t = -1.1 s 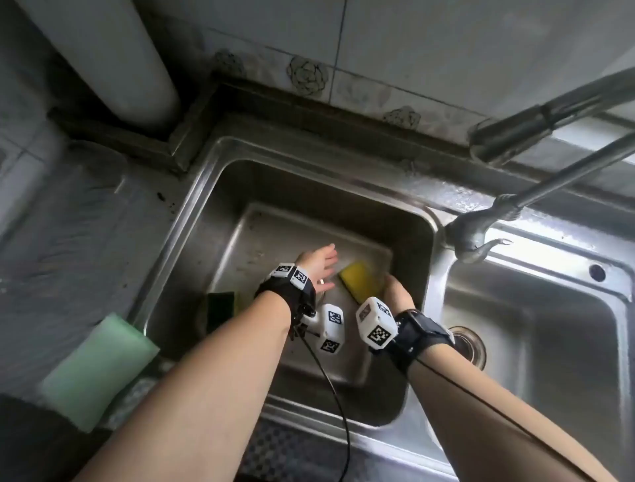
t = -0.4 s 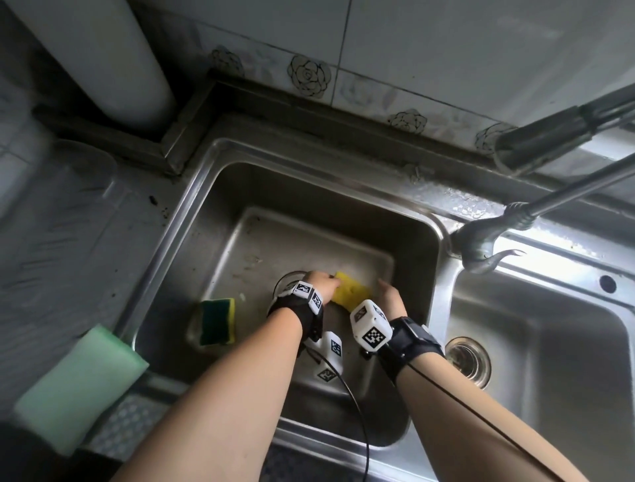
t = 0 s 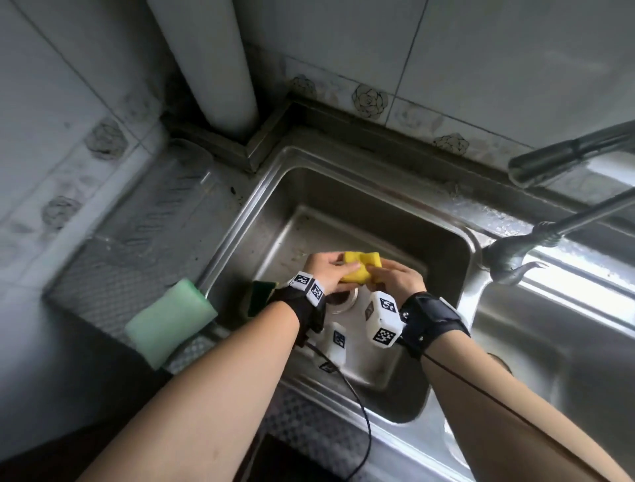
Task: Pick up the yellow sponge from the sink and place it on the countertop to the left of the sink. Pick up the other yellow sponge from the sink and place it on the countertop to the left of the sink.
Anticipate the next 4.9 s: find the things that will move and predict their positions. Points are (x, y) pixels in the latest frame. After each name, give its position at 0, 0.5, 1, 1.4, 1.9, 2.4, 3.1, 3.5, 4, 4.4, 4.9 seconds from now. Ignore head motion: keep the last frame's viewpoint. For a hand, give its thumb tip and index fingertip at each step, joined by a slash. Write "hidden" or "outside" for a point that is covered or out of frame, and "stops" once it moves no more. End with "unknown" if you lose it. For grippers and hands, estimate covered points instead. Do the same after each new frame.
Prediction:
yellow sponge with dark green scouring side: (361, 266) (318, 261) (101, 213) (110, 242) (115, 245) stops
yellow sponge with dark green scouring side: (262, 297) (262, 297) (262, 297) (262, 297) (262, 297) (262, 297) (285, 276) (296, 238) (189, 194) (133, 203) (142, 212)
left hand: (358, 268)/(357, 260) (316, 256)/(310, 249) (88, 214)/(74, 208) (94, 235)/(86, 236) (195, 226)/(197, 236) (269, 283)/(263, 282) (290, 247)/(275, 260) (300, 230)/(294, 227) (174, 196)/(165, 182) (103, 205)/(96, 192) (109, 211)/(100, 200)
right hand: (367, 271)/(367, 264) (329, 263)/(330, 253) (122, 196)/(127, 200) (127, 210)/(125, 209) (234, 219)/(224, 224) (286, 256)/(285, 272) (287, 262)/(284, 258) (297, 234)/(298, 235) (195, 194)/(200, 177) (119, 180)/(121, 183) (135, 185)/(135, 187)

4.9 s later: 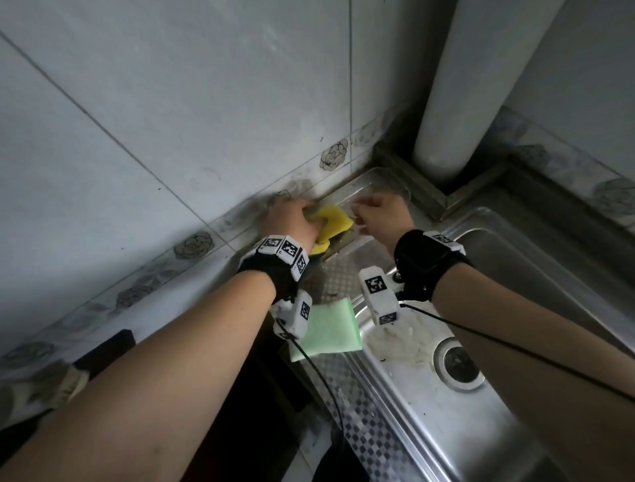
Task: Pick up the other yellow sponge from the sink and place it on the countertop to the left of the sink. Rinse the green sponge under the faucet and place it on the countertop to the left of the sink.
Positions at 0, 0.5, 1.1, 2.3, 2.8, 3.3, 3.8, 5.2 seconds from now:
light green sponge: (326, 329) (336, 331) (460, 240) outside outside outside (559, 260) (361, 214)
left hand: (324, 219)/(317, 206) (326, 361)/(343, 319) (431, 250)/(456, 227) outside outside outside (526, 266)/(551, 253) (358, 224)/(350, 216)
right hand: (352, 205)/(349, 206) (411, 309)/(404, 311) (500, 378)/(497, 375) outside outside outside (603, 450)/(613, 433) (378, 238)/(378, 223)

